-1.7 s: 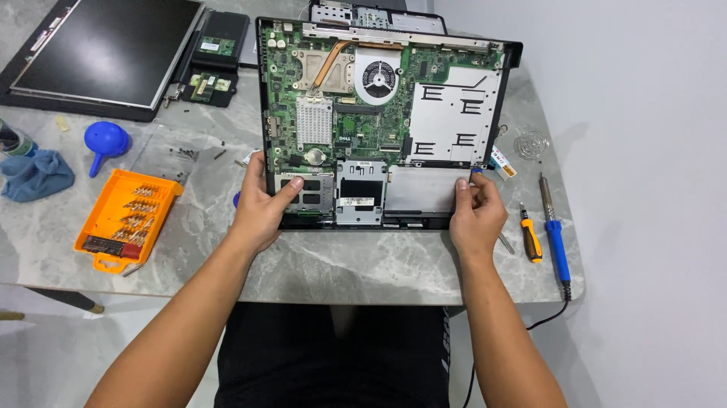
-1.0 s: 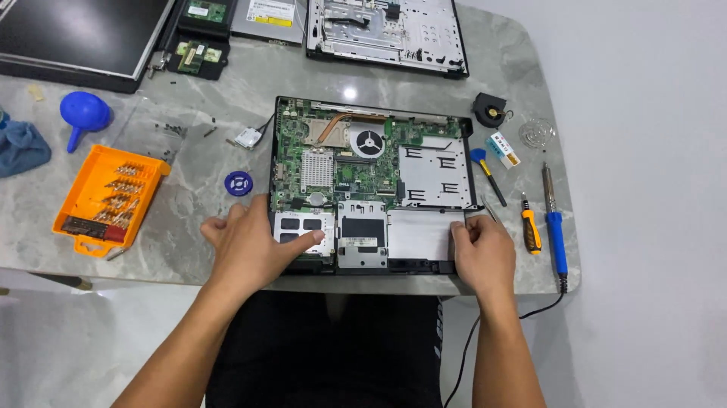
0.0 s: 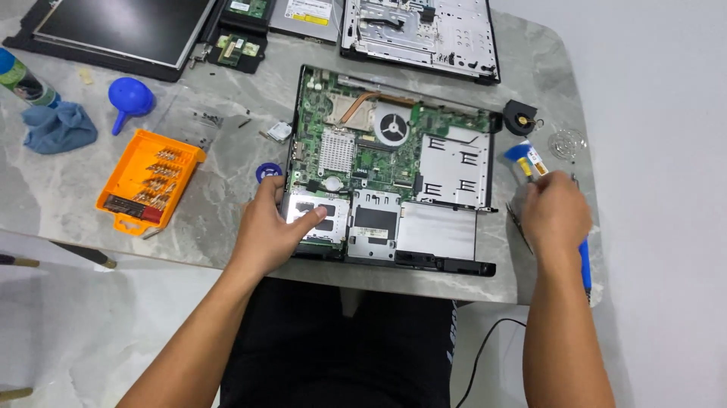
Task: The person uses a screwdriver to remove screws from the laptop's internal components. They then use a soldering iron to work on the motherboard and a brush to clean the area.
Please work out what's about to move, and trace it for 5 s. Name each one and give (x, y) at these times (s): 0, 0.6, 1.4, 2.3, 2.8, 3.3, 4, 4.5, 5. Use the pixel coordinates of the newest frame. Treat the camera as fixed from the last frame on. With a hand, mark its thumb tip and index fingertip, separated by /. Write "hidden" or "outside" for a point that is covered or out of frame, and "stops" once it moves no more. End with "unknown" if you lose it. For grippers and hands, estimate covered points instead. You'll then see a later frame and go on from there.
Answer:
open laptop base with green motherboard: (392, 169) (397, 125) (408, 118) (411, 118) (410, 119) (413, 119) (416, 119) (411, 118) (410, 121)
small brush with blue bristles: (528, 170) (400, 132) (340, 87) (317, 111) (319, 166) (325, 117) (348, 118) (348, 161) (360, 156)
left hand: (323, 216)/(284, 184) (321, 182)/(292, 150) (324, 185)/(294, 150) stops
right hand: (531, 187)/(541, 190) (419, 139)/(409, 138) (358, 104)/(347, 95) (328, 133)/(321, 131) (325, 172)/(321, 169) (339, 143)/(327, 132) (358, 141)/(350, 130) (340, 180)/(345, 176) (370, 165)/(363, 162)

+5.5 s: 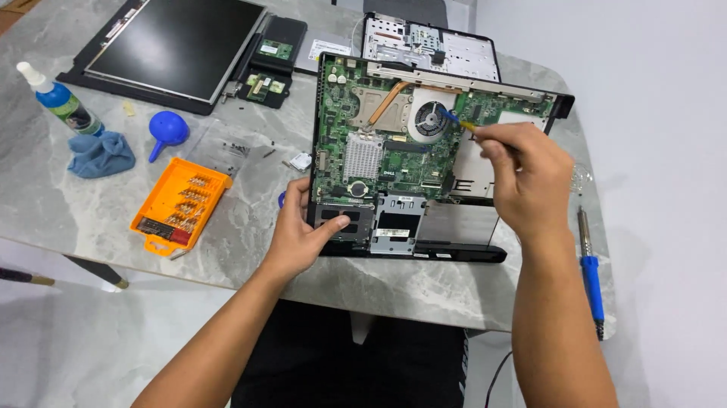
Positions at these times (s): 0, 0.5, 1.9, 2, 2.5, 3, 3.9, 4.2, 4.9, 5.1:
small brush with blue bristles: (470, 128) (468, 169) (483, 190) (507, 169) (472, 186) (388, 256) (402, 254) (356, 242) (365, 241) (360, 245)
left hand: (345, 217)/(320, 184) (344, 215)/(319, 181) (340, 210)/(319, 177) (341, 210)/(321, 179) (341, 210)/(322, 180) (340, 206)/(320, 176) (336, 197)/(325, 179) (330, 195)/(324, 178) (328, 194)/(325, 177) (325, 192)/(326, 177)
right hand: (489, 135)/(476, 135) (479, 165)/(472, 165) (504, 187)/(490, 188) (530, 170)/(514, 170) (479, 184)/(476, 186) (405, 260)/(393, 259) (411, 259)/(411, 248) (352, 240)/(358, 236) (360, 244)/(366, 239) (359, 243)/(364, 243)

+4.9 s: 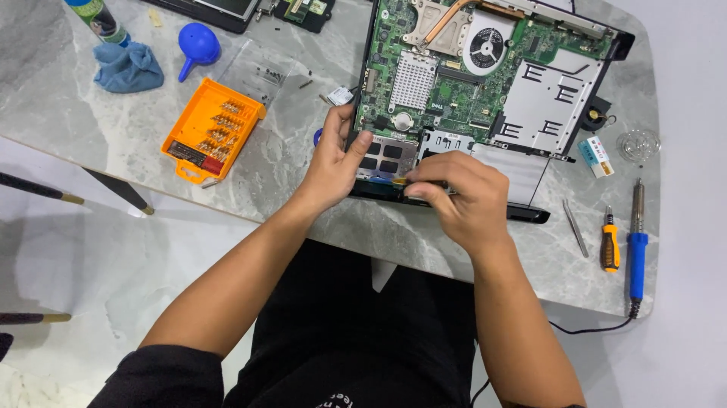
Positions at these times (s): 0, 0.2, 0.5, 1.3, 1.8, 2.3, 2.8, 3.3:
open laptop base with green motherboard: (475, 102) (472, 101) (473, 99) (471, 102) (462, 137) (449, 151) (453, 154) (451, 158)
small brush with blue bristles: (406, 181) (399, 186) (382, 200) (579, 251) (535, 280) (525, 281) (570, 261) hidden
left hand: (365, 130)/(363, 111) (362, 128)/(364, 111) (358, 127)/(364, 114) (363, 129)/(362, 110) (377, 139)/(367, 133) (371, 149)/(357, 150) (368, 152)/(350, 149) (327, 143)/(319, 141)
right hand: (400, 183)/(406, 179) (399, 183)/(403, 185) (375, 204)/(387, 201) (645, 192)/(606, 207) (568, 213)/(550, 197) (555, 210)/(539, 200) (594, 190)/(573, 204) (546, 149)/(557, 123)

